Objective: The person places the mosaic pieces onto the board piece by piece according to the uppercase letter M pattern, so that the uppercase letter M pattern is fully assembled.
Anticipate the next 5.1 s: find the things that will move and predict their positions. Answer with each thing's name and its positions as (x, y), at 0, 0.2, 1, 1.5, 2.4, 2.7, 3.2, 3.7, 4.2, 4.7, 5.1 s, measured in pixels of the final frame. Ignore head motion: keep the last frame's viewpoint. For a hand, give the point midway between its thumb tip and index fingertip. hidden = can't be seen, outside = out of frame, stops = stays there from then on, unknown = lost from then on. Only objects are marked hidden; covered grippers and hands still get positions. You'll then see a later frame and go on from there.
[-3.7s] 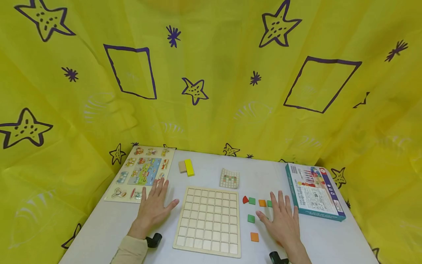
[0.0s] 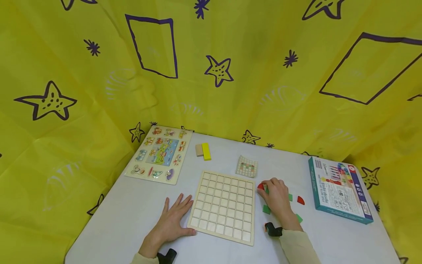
red quarter-circle mosaic piece: (260, 187) (258, 186) (240, 187) (226, 188) (212, 189) stops
right hand: (263, 188) (261, 187) (243, 189) (228, 190) (214, 192) (213, 192) (213, 193) (213, 193) (213, 193) (219, 187) (234, 184)

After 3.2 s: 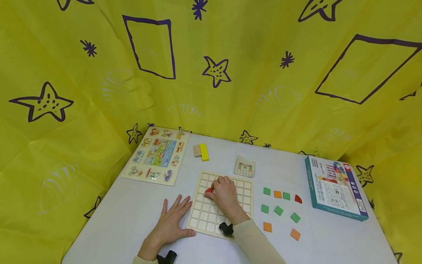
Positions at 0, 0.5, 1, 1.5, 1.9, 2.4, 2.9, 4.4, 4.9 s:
right hand: (212, 194) (212, 193) (212, 193) (217, 187) (232, 184) (256, 185) (269, 189) stops

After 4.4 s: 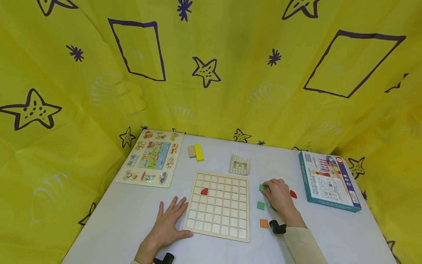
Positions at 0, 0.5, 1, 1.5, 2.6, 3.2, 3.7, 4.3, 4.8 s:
green square mosaic piece: (262, 188) (261, 187) (256, 184) (246, 183) (224, 188) (215, 192) stops
right hand: (266, 189) (265, 188) (261, 185) (250, 185) (226, 189) (217, 192) stops

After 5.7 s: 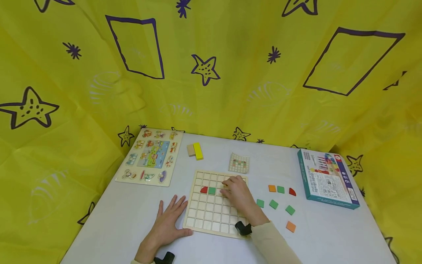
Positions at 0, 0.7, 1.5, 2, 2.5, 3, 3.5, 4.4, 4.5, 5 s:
orange square mosaic piece: (272, 188) (272, 188) (272, 188) (272, 188) (272, 188) (271, 187) (269, 185) (253, 181) (250, 182) (240, 184)
right hand: (224, 188) (254, 186) (274, 188) (276, 190) (275, 190) (275, 189) (273, 187) (256, 184) (253, 184) (243, 186)

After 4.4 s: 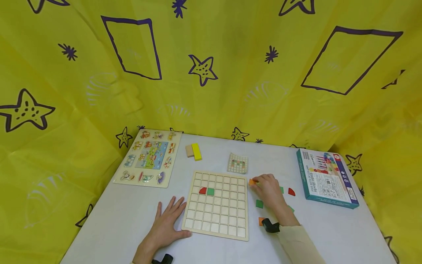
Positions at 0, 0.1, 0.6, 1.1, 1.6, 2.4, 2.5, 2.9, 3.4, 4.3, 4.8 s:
orange square mosaic piece: (252, 182) (249, 183) (239, 185) (230, 187) (222, 190) (219, 192) stops
right hand: (255, 184) (252, 185) (242, 186) (232, 188) (225, 192) (221, 193) (221, 193) (220, 193) (220, 194) (237, 186) (264, 184)

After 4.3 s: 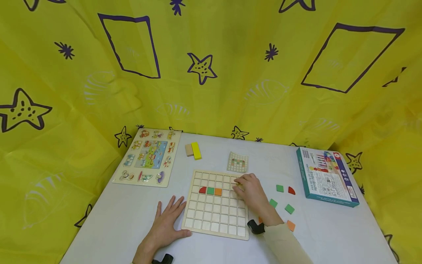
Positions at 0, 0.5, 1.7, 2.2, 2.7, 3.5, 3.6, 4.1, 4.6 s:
right hand: (237, 185) (264, 183) (282, 189) (281, 189) (282, 189) (281, 189) (281, 189) (280, 188) (276, 186)

